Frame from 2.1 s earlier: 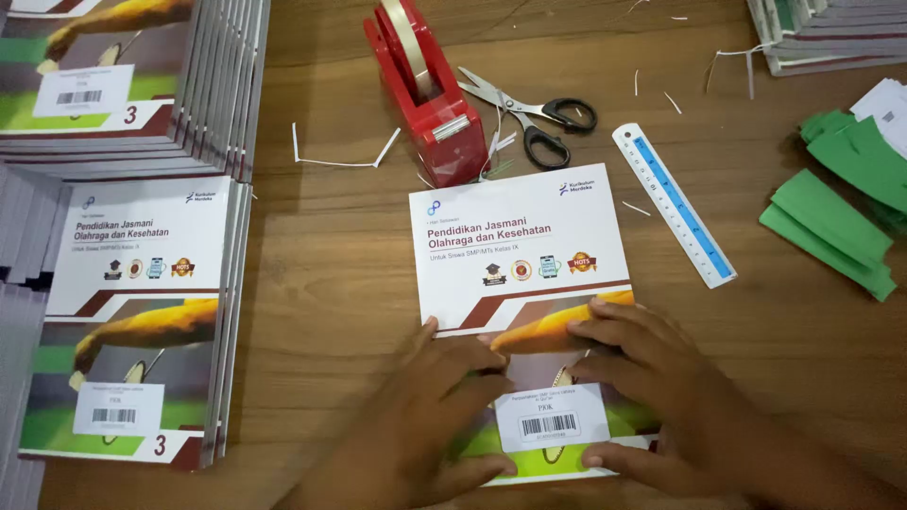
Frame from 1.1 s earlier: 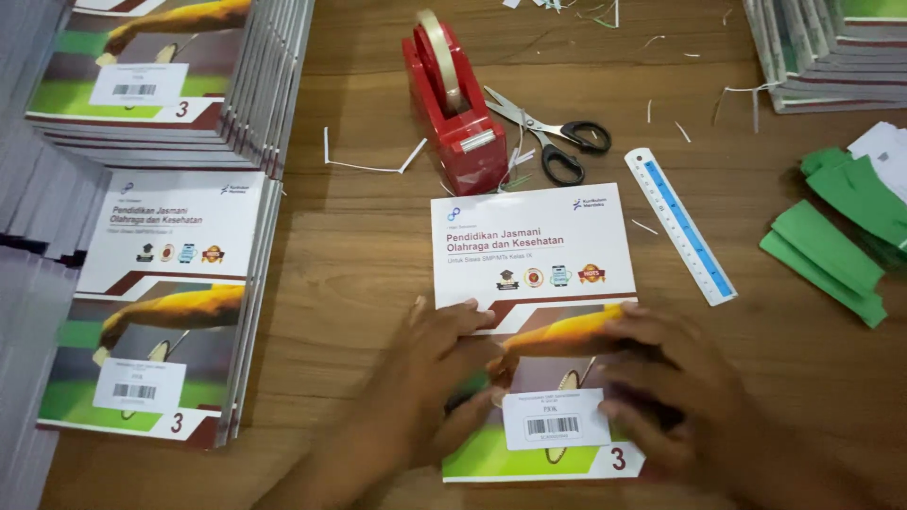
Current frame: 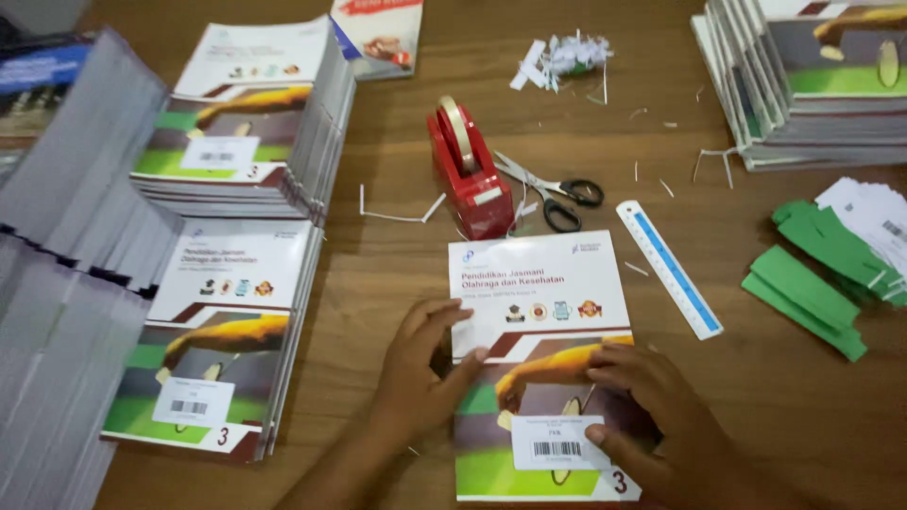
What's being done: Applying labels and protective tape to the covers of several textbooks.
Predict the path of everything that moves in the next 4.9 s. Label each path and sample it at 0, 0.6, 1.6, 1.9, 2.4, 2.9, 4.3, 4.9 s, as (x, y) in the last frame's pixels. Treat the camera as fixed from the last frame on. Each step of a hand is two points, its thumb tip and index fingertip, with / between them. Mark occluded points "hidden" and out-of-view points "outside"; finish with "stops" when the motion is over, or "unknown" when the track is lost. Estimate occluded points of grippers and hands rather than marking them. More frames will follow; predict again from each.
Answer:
red tape dispenser: (469, 173) (470, 172) (458, 169) (454, 169) (455, 164) (457, 159) (454, 151) (465, 180)
black-handled scissors: (546, 190) (541, 185) (572, 149) stops
strip of clear tape: hidden hidden hidden hidden (496, 207) (509, 225) (513, 228) (538, 357)
left hand: (479, 354)/(471, 316) (491, 226)/(473, 195) (484, 214)/(468, 191) (477, 218)/(459, 184) (484, 210)/(466, 173) (482, 212)/(489, 190) (506, 206)/(509, 191) (487, 373)/(499, 367)
right hand: (601, 437)/(592, 379) (531, 240)/(524, 211) (510, 170)/(510, 162) (476, 177)/(471, 142) (508, 212)/(508, 180) (526, 232)/(516, 226) (529, 250)/(522, 244) (574, 367)/(569, 357)

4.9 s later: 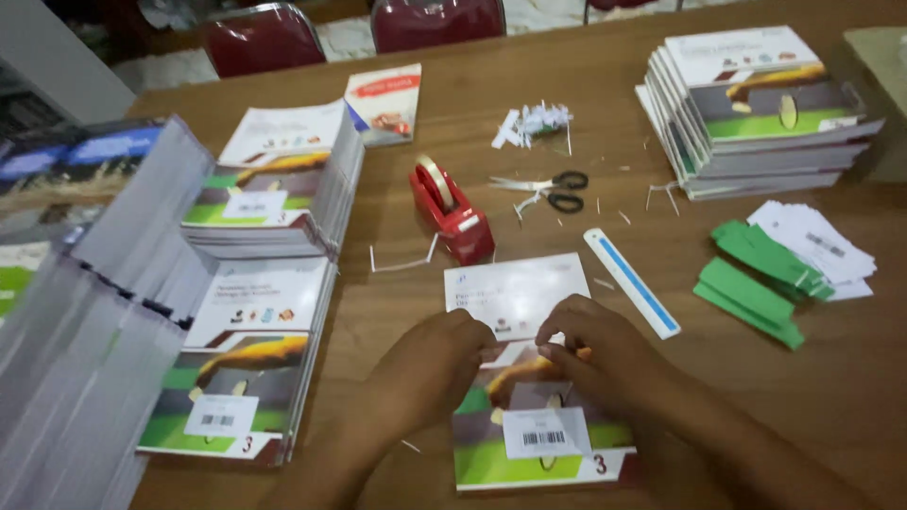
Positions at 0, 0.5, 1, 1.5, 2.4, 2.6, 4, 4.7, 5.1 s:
strip of clear tape: (517, 346) (550, 415) (555, 424) (555, 427) (555, 441) stops
left hand: (475, 358)/(485, 355) (516, 415)/(516, 409) (512, 412)/(514, 409) (512, 409)/(517, 413) (513, 421)/(504, 381) (511, 411)/(503, 370) (511, 413)/(508, 384) stops
right hand: (548, 355)/(544, 347) (593, 416)/(587, 415) (597, 418)/(584, 417) (598, 416)/(585, 418) (599, 434)/(591, 424) (600, 432)/(593, 423) (593, 425)/(584, 421) stops

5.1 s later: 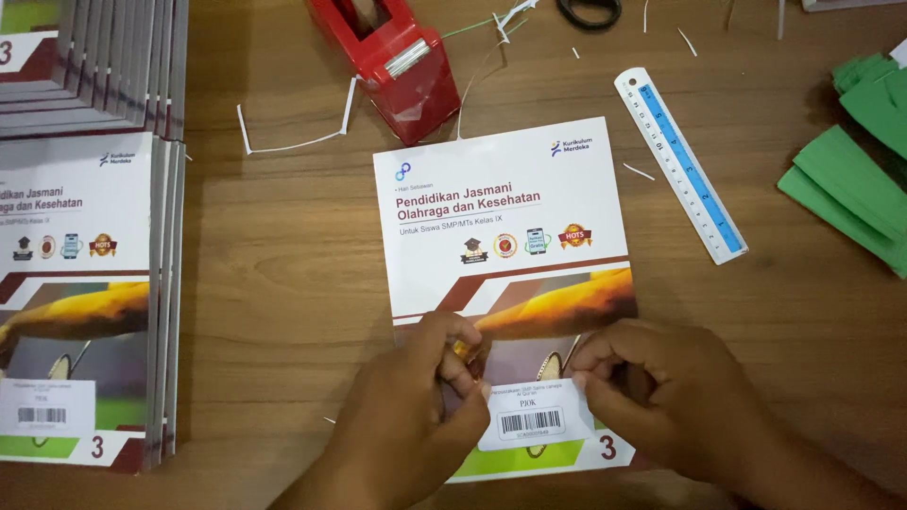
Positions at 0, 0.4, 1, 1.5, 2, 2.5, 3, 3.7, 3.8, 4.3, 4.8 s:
left hand: (478, 400)/(479, 349) (476, 397)/(478, 350) (475, 396)/(478, 351) (472, 390)/(475, 343) (472, 393)/(478, 348) (472, 399)/(478, 346) (445, 358)/(429, 317) outside/(547, 415) (547, 498)/(518, 413) (515, 495)/(476, 414) outside/(443, 400)
right hand: (592, 395)/(582, 380) (594, 400)/(584, 386) (587, 398)/(585, 384) (588, 396)/(582, 378) (584, 393)/(582, 374) (605, 391)/(592, 371) (598, 387)/(597, 376) (601, 404)/(616, 403) (601, 400)/(619, 401) (597, 400)/(620, 391) (616, 374)/(615, 365)

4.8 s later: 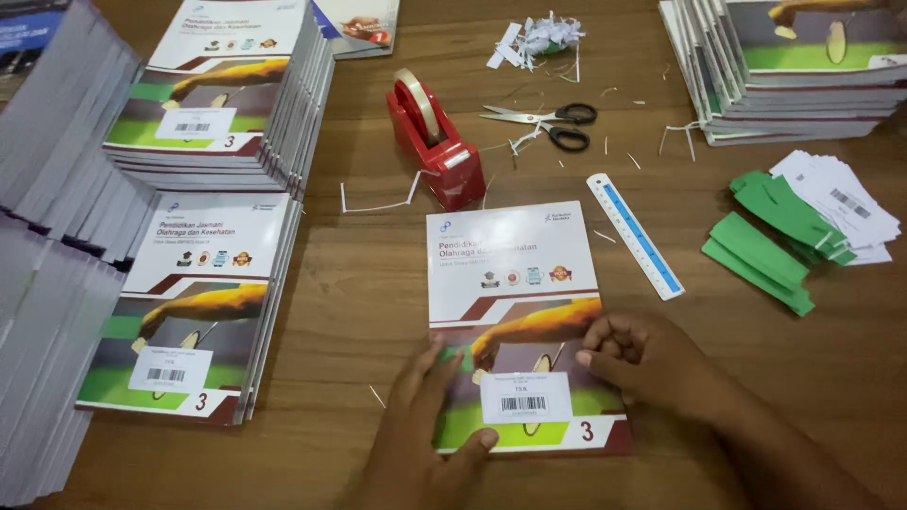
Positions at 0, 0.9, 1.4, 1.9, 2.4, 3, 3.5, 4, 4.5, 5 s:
red tape dispenser: (437, 144) (421, 134) (416, 130) (424, 130) (425, 125) (422, 124) (427, 118) (437, 136) stops
strip of clear tape: hidden hidden (435, 157) (465, 190) (467, 182) (466, 186) (467, 191) (471, 194) stops
left hand: (489, 434)/(464, 359) (445, 184)/(424, 144) (445, 181)/(414, 137) (447, 181)/(456, 165) (444, 174)/(453, 160) (441, 171)/(447, 155) (452, 148)/(462, 154) (456, 167)/(469, 166) (452, 176)/(467, 169) (441, 175)/(467, 165)
right hand: (591, 366)/(591, 361) (461, 148)/(464, 123) (441, 147)/(453, 109) (474, 210)/(473, 199) (489, 192)/(478, 199) (478, 212)/(476, 208) (478, 213)/(476, 213) (484, 215)/(482, 217) stops

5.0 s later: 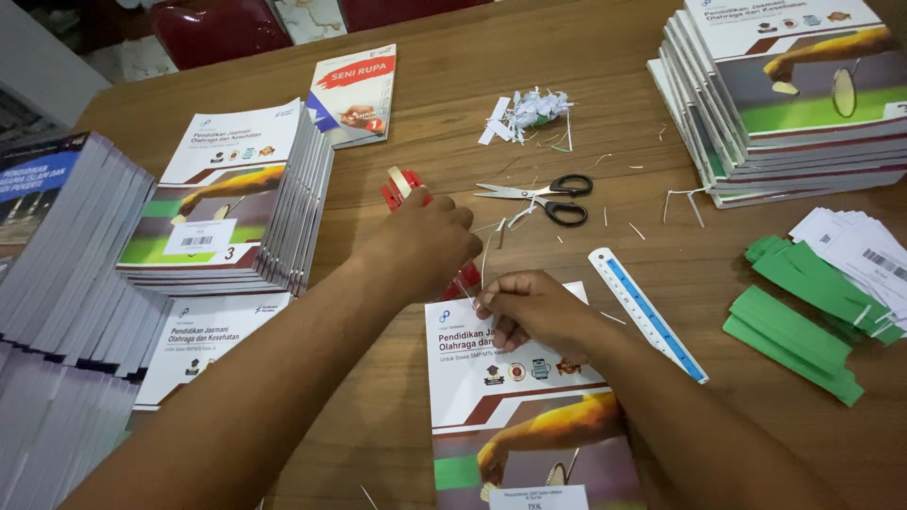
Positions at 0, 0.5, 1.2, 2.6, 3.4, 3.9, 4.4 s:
strip of clear tape: (466, 289) (474, 298) (488, 323) (486, 321) (474, 314) stops
left hand: (435, 270)/(461, 254) (448, 290)/(440, 275) (478, 327)/(486, 317) (477, 329)/(483, 319) (465, 316)/(469, 302) stops

